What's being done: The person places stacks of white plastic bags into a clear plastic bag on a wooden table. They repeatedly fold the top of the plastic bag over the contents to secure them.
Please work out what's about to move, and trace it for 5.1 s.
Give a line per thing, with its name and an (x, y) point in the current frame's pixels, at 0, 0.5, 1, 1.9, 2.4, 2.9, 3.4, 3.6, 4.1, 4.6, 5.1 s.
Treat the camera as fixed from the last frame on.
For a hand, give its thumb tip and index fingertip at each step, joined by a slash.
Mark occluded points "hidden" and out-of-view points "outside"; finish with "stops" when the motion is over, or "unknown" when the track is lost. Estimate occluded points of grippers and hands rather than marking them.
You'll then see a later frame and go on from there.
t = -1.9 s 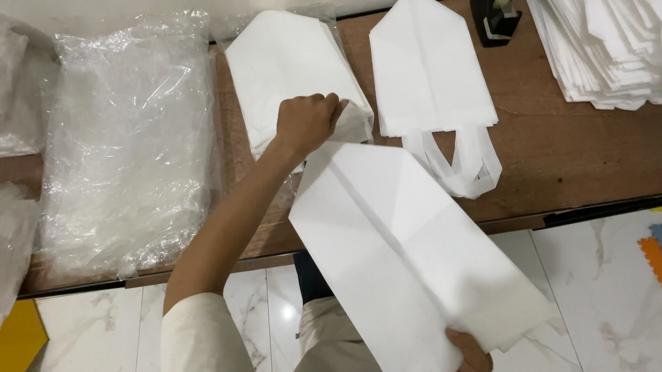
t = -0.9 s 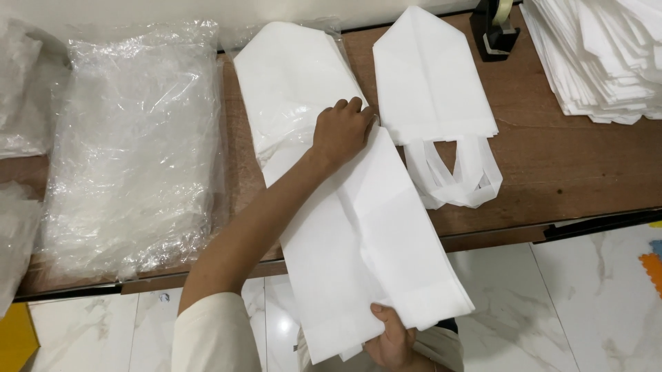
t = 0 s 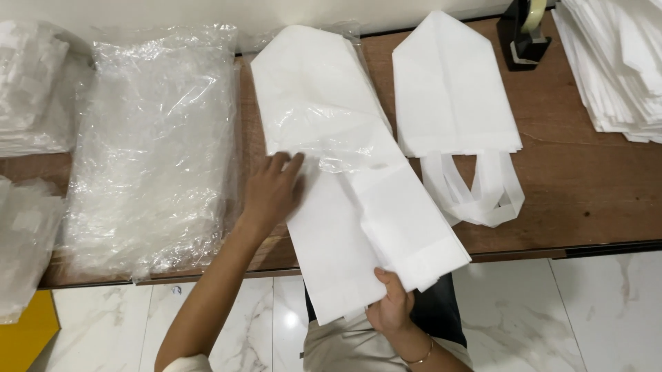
stack of white tote bags: (359, 212) (356, 218) (333, 167) (309, 97) (311, 91) (312, 83) (311, 76) (309, 77) (310, 73) (310, 73) (318, 81)
clear plastic packing bag: (319, 101) (319, 99) (316, 105) (314, 106) (315, 106) (318, 100) (318, 95) (316, 98) (316, 93) (316, 93) (317, 83)
left hand: (299, 177)/(299, 156) (278, 166)/(288, 155) (291, 182)/(304, 176) (297, 165)/(299, 158) (312, 150)/(315, 132) (324, 163)/(327, 161) (340, 170)/(339, 155) (344, 164)/(346, 159) (315, 145)/(310, 122) (216, 10)/(237, 33) (239, 18)/(256, 41)
right hand: (378, 271)/(382, 248) (381, 278)/(385, 261) (346, 216)/(351, 200) (304, 141)/(308, 141) (329, 145)/(324, 145) (330, 130)/(328, 137) (333, 131)/(329, 140) (331, 128)/(327, 142) (331, 201)/(331, 201) (386, 19)/(379, 33) outside

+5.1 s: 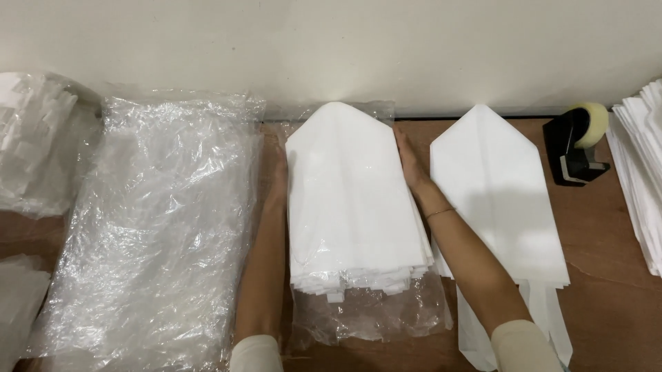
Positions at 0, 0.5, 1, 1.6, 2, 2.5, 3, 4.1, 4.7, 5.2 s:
stack of white tote bags: (494, 198) (494, 198) (494, 198) (494, 198) (494, 198) (495, 198) (490, 196) (522, 229) (519, 255) (512, 256)
left hand: (274, 136)/(287, 141) (276, 199)/(273, 177) (375, 330)/(377, 331) (376, 339)/(373, 338) (416, 371)/(424, 346) (526, 282)/(494, 245) (524, 289)/(495, 250) (583, 312)/(646, 325) (569, 360)/(584, 350) (563, 354)/(574, 351)
right hand: (401, 122)/(385, 115) (436, 179)/(425, 171) (354, 333)/(352, 322) (333, 331)/(334, 318) outside (585, 282)/(596, 271) (576, 261)/(586, 256) outside outside/(610, 306) (599, 320)/(567, 308)

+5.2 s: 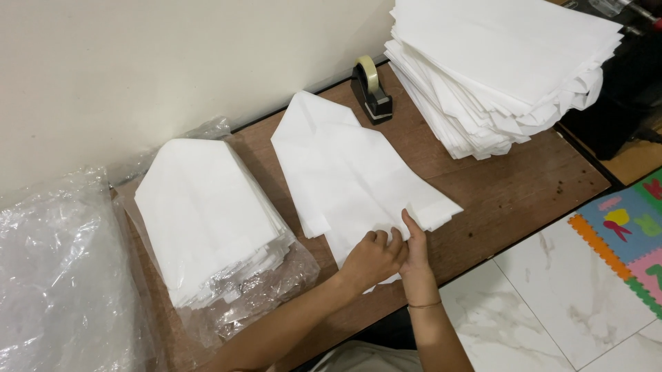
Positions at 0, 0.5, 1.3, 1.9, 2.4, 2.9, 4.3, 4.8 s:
stack of white tote bags: (367, 196) (381, 205) hidden hidden (314, 367) (319, 359) hidden hidden
clear plastic packing bag: (215, 232) (215, 232) (204, 223) (208, 235) (208, 232) (207, 229) (213, 234) (212, 231)
left hand: (391, 250)/(397, 244) (276, 321)/(325, 273) (228, 258)/(220, 264) (245, 279)/(238, 276) (241, 282)/(240, 298) (254, 261)/(250, 264) (268, 292)/(231, 271) (263, 288)/(231, 266)
right hand: (404, 213)/(390, 216) (404, 239)/(403, 226) unknown

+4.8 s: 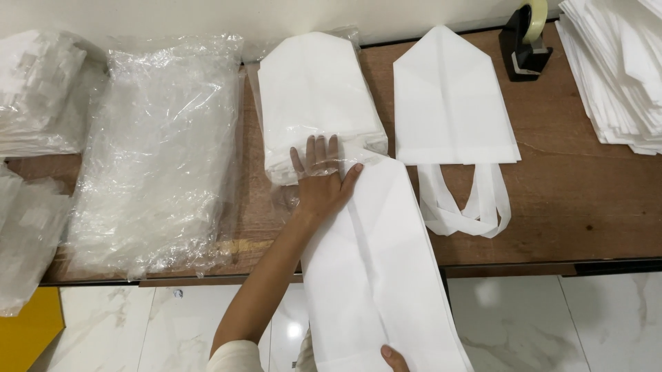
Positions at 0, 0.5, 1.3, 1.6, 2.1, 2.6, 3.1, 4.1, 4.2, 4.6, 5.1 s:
stack of white tote bags: hidden (378, 257) (369, 259) (373, 262) (365, 257) (374, 251) (365, 246) (347, 234) (345, 237) (344, 228) (343, 229)
clear plastic packing bag: (320, 112) (319, 110) (319, 112) (318, 112) (316, 113) (318, 110) (315, 110) (309, 108) (308, 106) stops
left hand: (360, 164)/(333, 139) (314, 149)/(325, 145) (358, 151)/(330, 129) (349, 151)/(323, 123) (355, 165)/(333, 136) (322, 158)/(319, 135) (336, 155)/(313, 128) (340, 154)/(320, 128) (338, 154)/(321, 130) (346, 202)/(357, 171) (269, 178)/(266, 167)

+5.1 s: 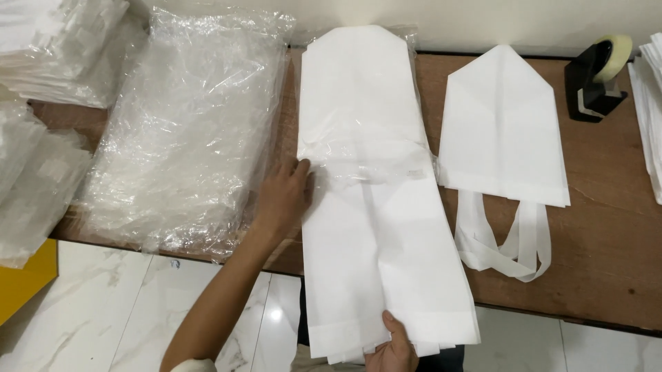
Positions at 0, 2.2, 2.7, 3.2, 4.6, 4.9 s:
stack of white tote bags: (381, 248) hidden hidden (385, 251) (375, 232) (380, 231)
left hand: (311, 180)/(309, 168) (335, 227)/(344, 228) (323, 263)/(332, 263) (333, 209)/(359, 188) (370, 180)/(389, 171) (411, 192)/(408, 153)

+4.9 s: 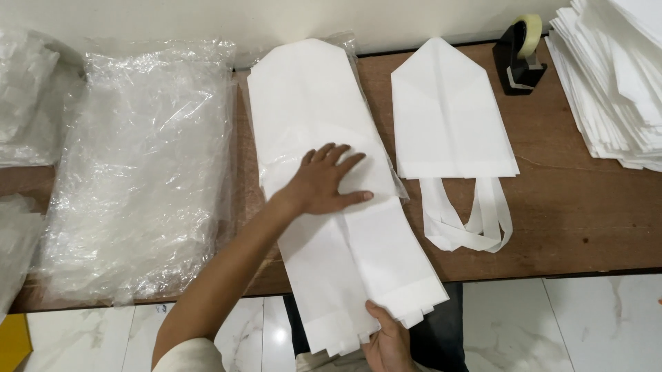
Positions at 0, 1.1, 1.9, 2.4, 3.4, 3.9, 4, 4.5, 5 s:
stack of white tote bags: (349, 236) (341, 222) (349, 225) (335, 169) (309, 119) (304, 106) (305, 106) (300, 103) (300, 103)
clear plastic packing bag: (319, 124) (320, 123) (325, 126) (321, 120) (304, 120) stops
left hand: (368, 194)/(361, 157) (348, 183)/(360, 175) (387, 194)/(394, 178) (356, 193)/(378, 169) (350, 182)/(354, 169) (351, 185)/(354, 175) (355, 192)/(356, 177) (357, 201)/(361, 185) (356, 199)/(358, 186)
right hand: (366, 302)/(369, 288) (348, 290)/(355, 273) (371, 287)/(378, 273) (350, 225)/(354, 210) (336, 190)/(331, 182) (360, 214)/(360, 198) (362, 215)/(363, 199) (365, 183)/(379, 168) (366, 180)/(381, 165)

